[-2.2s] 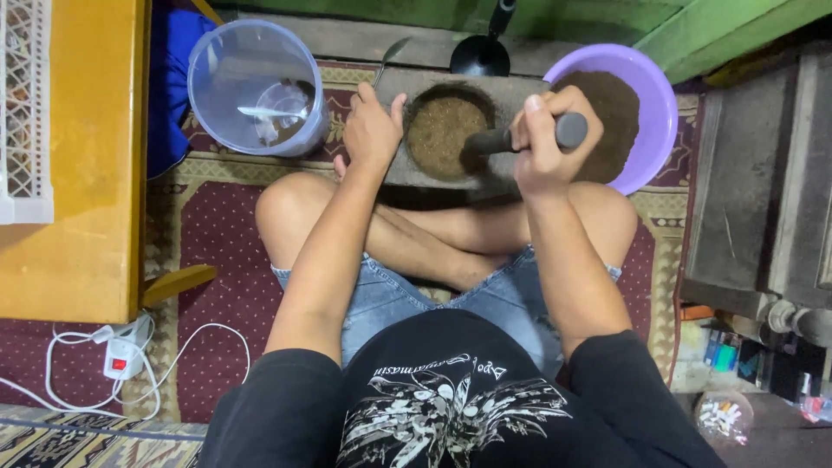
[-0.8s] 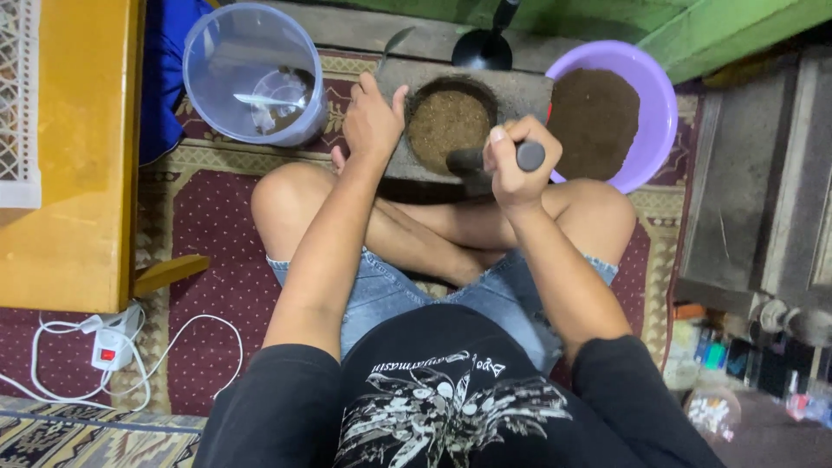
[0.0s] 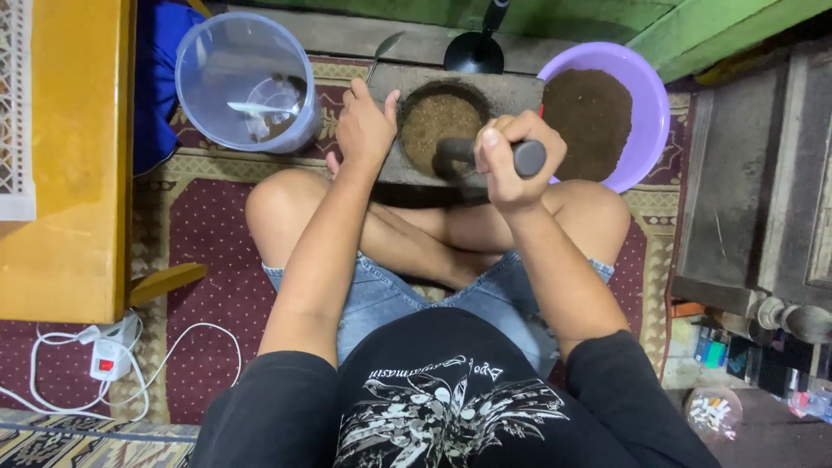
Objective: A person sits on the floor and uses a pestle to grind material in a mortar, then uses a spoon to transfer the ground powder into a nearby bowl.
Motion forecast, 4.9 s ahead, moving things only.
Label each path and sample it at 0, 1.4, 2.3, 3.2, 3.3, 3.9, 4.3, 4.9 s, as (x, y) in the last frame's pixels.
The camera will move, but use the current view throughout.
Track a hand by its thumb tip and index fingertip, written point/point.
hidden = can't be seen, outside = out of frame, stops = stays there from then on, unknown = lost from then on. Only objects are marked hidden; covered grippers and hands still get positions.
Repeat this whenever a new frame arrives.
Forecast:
dark cylindrical pestle: (478, 153) (486, 124) (443, 116) (460, 112) (462, 113) (472, 118) (486, 103) (468, 103)
right hand: (491, 137)/(505, 153) (509, 93)/(520, 115) (453, 80)/(462, 97) (471, 74)/(480, 88) (477, 73)/(484, 89) (491, 74)/(497, 91) (504, 58)/(512, 76) (479, 55)/(488, 73)

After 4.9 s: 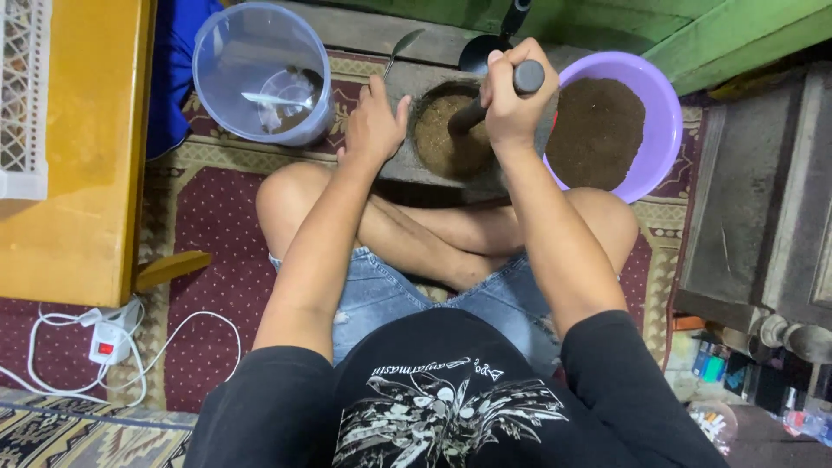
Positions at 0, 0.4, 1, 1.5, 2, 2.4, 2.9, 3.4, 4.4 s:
dark cylindrical pestle: (485, 105) (475, 99) (466, 127) (489, 140) (516, 132) (536, 114) (510, 116) (474, 98) (463, 79)
right hand: (499, 58)/(507, 76) (483, 55)/(486, 76) (477, 90)/(485, 106) (505, 107)/(513, 122) (530, 100)/(536, 116) (573, 64)/(576, 86) (529, 62)/(540, 86) outside/(478, 21) (501, 122)/(498, 107)

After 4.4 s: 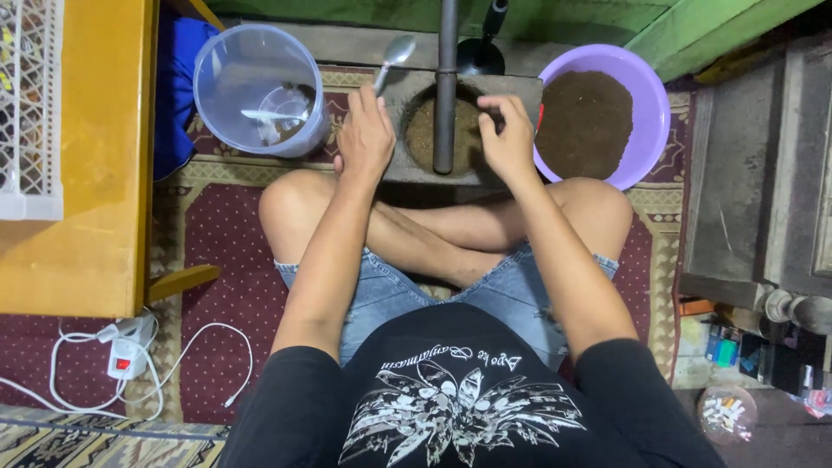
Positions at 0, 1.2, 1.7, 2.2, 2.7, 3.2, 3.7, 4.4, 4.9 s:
dark cylindrical pestle: (446, 81) (443, 89) (430, 74) (401, 73) (408, 66) stops
metal spoon: (381, 78) (511, 139) (514, 136) (515, 139) (516, 134) (477, 132) (471, 133) stops
left hand: (381, 102)/(370, 87) (453, 73)/(430, 58) (433, 21)/(417, 19) (387, 12)/(375, 23) (409, 39)/(407, 22) (414, 38)/(412, 28) (413, 35)/(409, 30) stops
right hand: (486, 119)/(481, 106) (516, 150)/(503, 128) (519, 153)/(510, 128) (521, 153)/(513, 131) (520, 145)/(516, 127) (480, 143)/(470, 125) (475, 135)/(458, 119) stops

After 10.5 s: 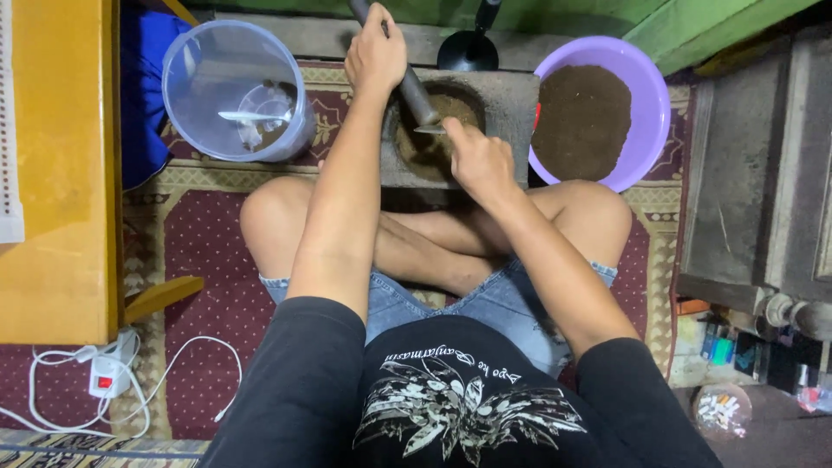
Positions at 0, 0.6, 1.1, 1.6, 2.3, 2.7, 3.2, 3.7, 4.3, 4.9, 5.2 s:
metal spoon: (458, 133) (474, 128) (475, 126) (475, 130) (478, 137) stops
right hand: (463, 143)/(451, 124) (480, 130)/(463, 108) (474, 127)/(462, 115) (473, 127)/(461, 106) (472, 134)/(459, 106) (468, 145)/(459, 116) (473, 144)/(454, 113) (469, 140)/(457, 117) (463, 140)/(451, 118) (471, 149)/(451, 123) (469, 149)/(449, 121)

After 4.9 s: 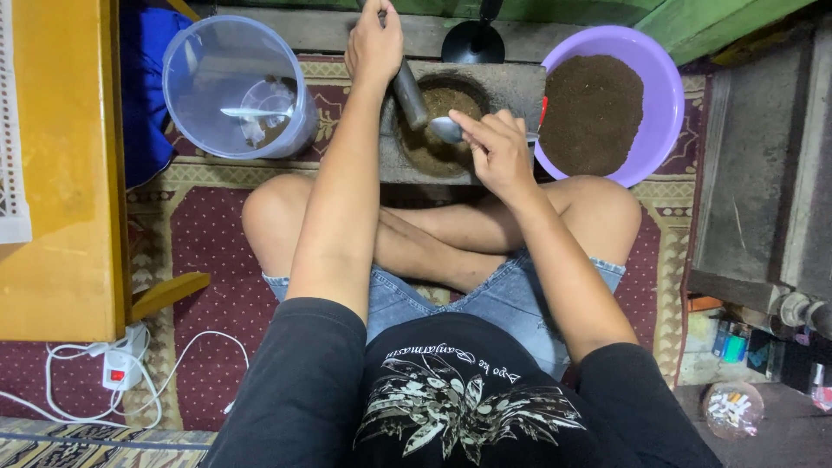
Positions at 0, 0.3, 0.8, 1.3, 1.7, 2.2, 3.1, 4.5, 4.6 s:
metal spoon: (481, 134) (480, 134) (487, 131) (487, 129) (484, 129) (481, 129) (497, 133) (457, 142) (468, 146)
right hand: (472, 141)/(451, 114) (470, 141)/(449, 113) (473, 138)/(452, 112) (472, 133)/(452, 106) (471, 135)/(452, 110) (470, 135)/(448, 110) (477, 132)/(467, 103) (445, 152)/(421, 129) (448, 153)/(428, 134)

